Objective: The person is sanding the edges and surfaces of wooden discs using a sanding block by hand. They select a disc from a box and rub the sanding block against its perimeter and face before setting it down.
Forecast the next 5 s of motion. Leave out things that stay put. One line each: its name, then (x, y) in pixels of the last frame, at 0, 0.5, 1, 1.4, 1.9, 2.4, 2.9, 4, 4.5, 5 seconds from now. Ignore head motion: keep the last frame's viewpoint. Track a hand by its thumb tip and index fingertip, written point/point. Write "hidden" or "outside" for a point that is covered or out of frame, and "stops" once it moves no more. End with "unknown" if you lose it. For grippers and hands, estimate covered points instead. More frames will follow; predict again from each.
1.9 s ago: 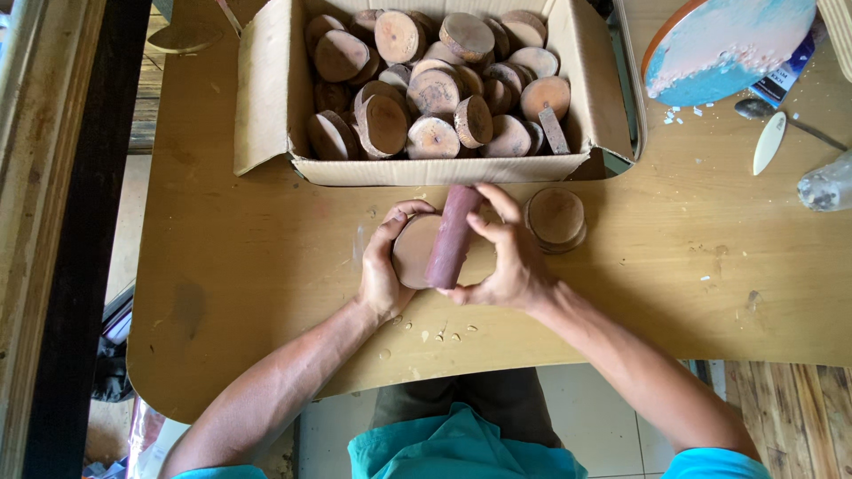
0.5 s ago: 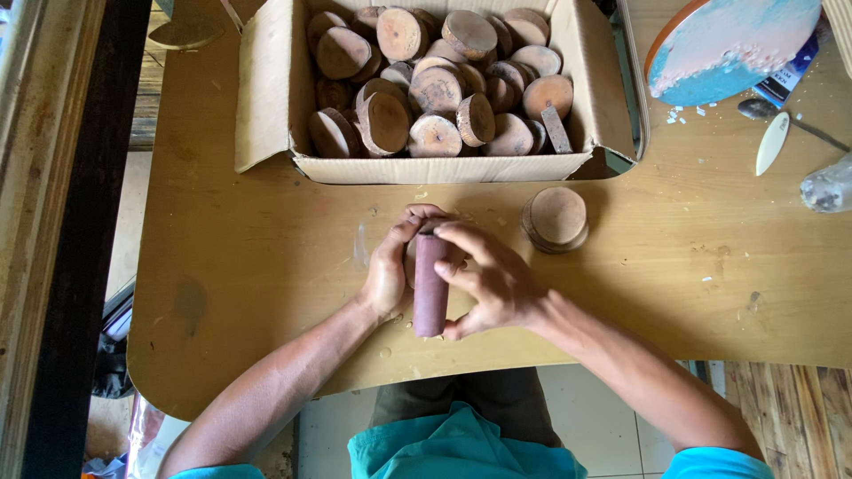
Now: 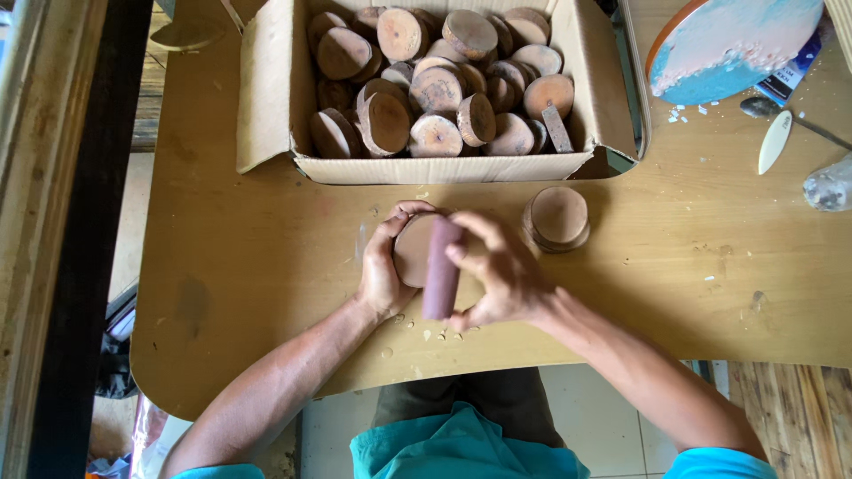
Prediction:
maroon sandpaper roll: (442, 269) (454, 250) (462, 240) (451, 259) (463, 238) (471, 223) (469, 223) (428, 279) (430, 281) (484, 218)
left hand: (402, 216)/(425, 207) (401, 217)/(425, 207) (401, 219)/(425, 207) (401, 219)/(425, 207) (404, 219)/(428, 208) (406, 218)/(432, 209) (408, 219)/(432, 210) (413, 222)/(435, 210) (410, 209)/(439, 201) (426, 219)/(432, 196)
right hand: (441, 315)/(447, 248) (452, 302)/(462, 236) (451, 290)/(472, 223) (449, 308)/(460, 239) (453, 287)/(477, 218) (454, 273)/(486, 201) (453, 273)/(485, 202) (426, 329)/(429, 257) (426, 329)/(427, 260) (459, 273)/(502, 194)

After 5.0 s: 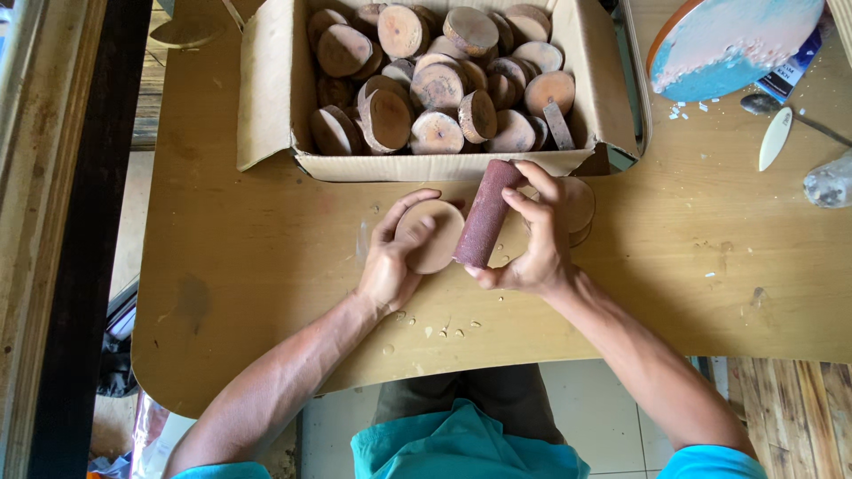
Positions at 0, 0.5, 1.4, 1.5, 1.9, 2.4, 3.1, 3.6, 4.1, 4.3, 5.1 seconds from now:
maroon sandpaper roll: (486, 214) (463, 244) (433, 274) (429, 283) (439, 273) (441, 270) (472, 219) (461, 228) (454, 238) (460, 230) (444, 264)
left hand: (427, 216)/(433, 193) (407, 205)/(427, 191) (404, 216)/(435, 192) stops
right hand: (461, 270)/(504, 191) (454, 307)/(472, 221) (434, 323)/(436, 258) (435, 328)/(429, 268) (438, 317)/(440, 258) (436, 314)/(442, 251) (451, 269)/(489, 202) (443, 279)/(477, 208) (440, 289)/(471, 220) (441, 279)/(475, 212) (443, 318)/(451, 249)

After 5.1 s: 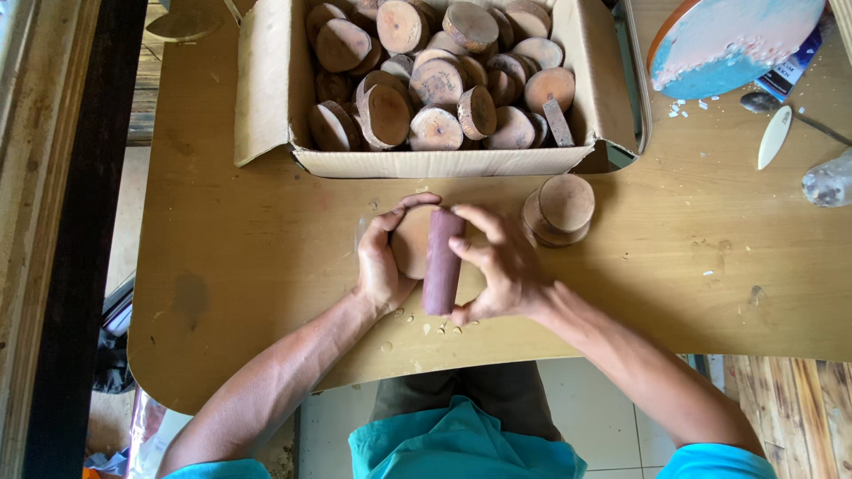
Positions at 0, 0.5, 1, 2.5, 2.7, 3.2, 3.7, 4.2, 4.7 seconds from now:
maroon sandpaper roll: (443, 262) (441, 268) (443, 260) (461, 220) (443, 245) (433, 264) (426, 284) stops
left hand: (401, 214)/(434, 196) (402, 216)/(432, 196) (404, 218)/(433, 197) (407, 218)/(436, 199) (411, 219)/(443, 199) (420, 223)/(445, 200) (420, 219)/(452, 195) (416, 216)/(448, 199) (412, 215)/(442, 196)
right hand: (442, 316)/(451, 247) (439, 318)/(447, 250) (443, 304)/(454, 241) (445, 274)/(481, 199) (436, 300)/(458, 222) (430, 310)/(444, 244) (428, 329)/(433, 266) (431, 336)/(427, 278) (435, 328)/(431, 269)

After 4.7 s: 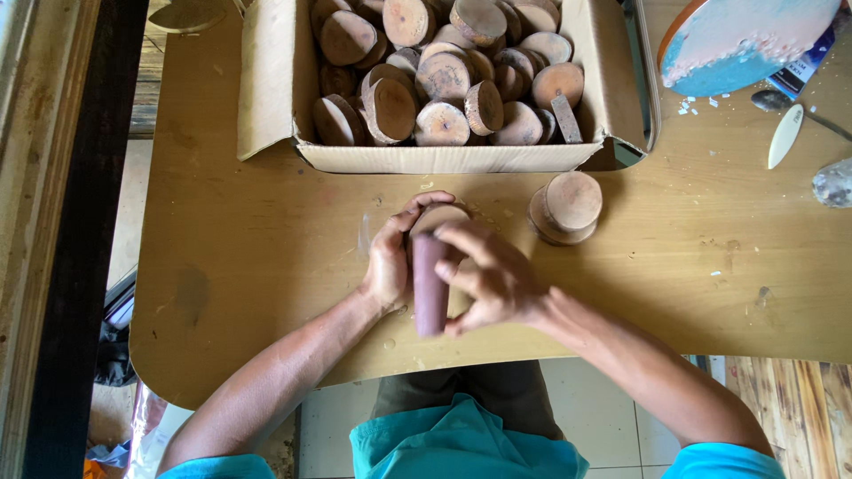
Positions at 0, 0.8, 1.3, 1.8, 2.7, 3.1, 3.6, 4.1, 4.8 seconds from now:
maroon sandpaper roll: (430, 283) (454, 253) (442, 277) (435, 278) (435, 268) (454, 236) (444, 252) (439, 264) (468, 223)
right hand: (438, 326)/(435, 266) (448, 305)/(464, 236) (443, 322)/(443, 262) (436, 316)/(442, 259) (433, 316)/(444, 252) (445, 295)/(466, 220) (440, 304)/(452, 234) (436, 313)/(449, 250) (452, 276)/(483, 205)

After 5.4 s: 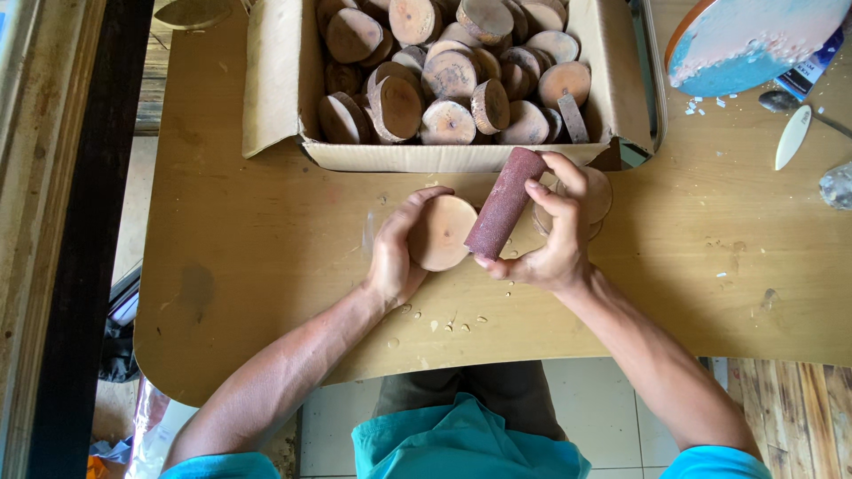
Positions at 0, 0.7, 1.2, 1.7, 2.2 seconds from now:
maroon sandpaper roll: (505, 204) (490, 211) (493, 220) (512, 199) (505, 206)
round wooden disc: (442, 232) (446, 224) (443, 216) (453, 201) (449, 212)
left hand: (417, 198)/(444, 190) (415, 216)/(448, 180) (444, 219)/(431, 177) (458, 248)/(414, 161) (469, 260)/(426, 170)
right hand: (473, 256)/(528, 184) (468, 271)/(515, 190) (469, 280)/(517, 200) (486, 260)/(536, 175) (479, 266)/(532, 181)

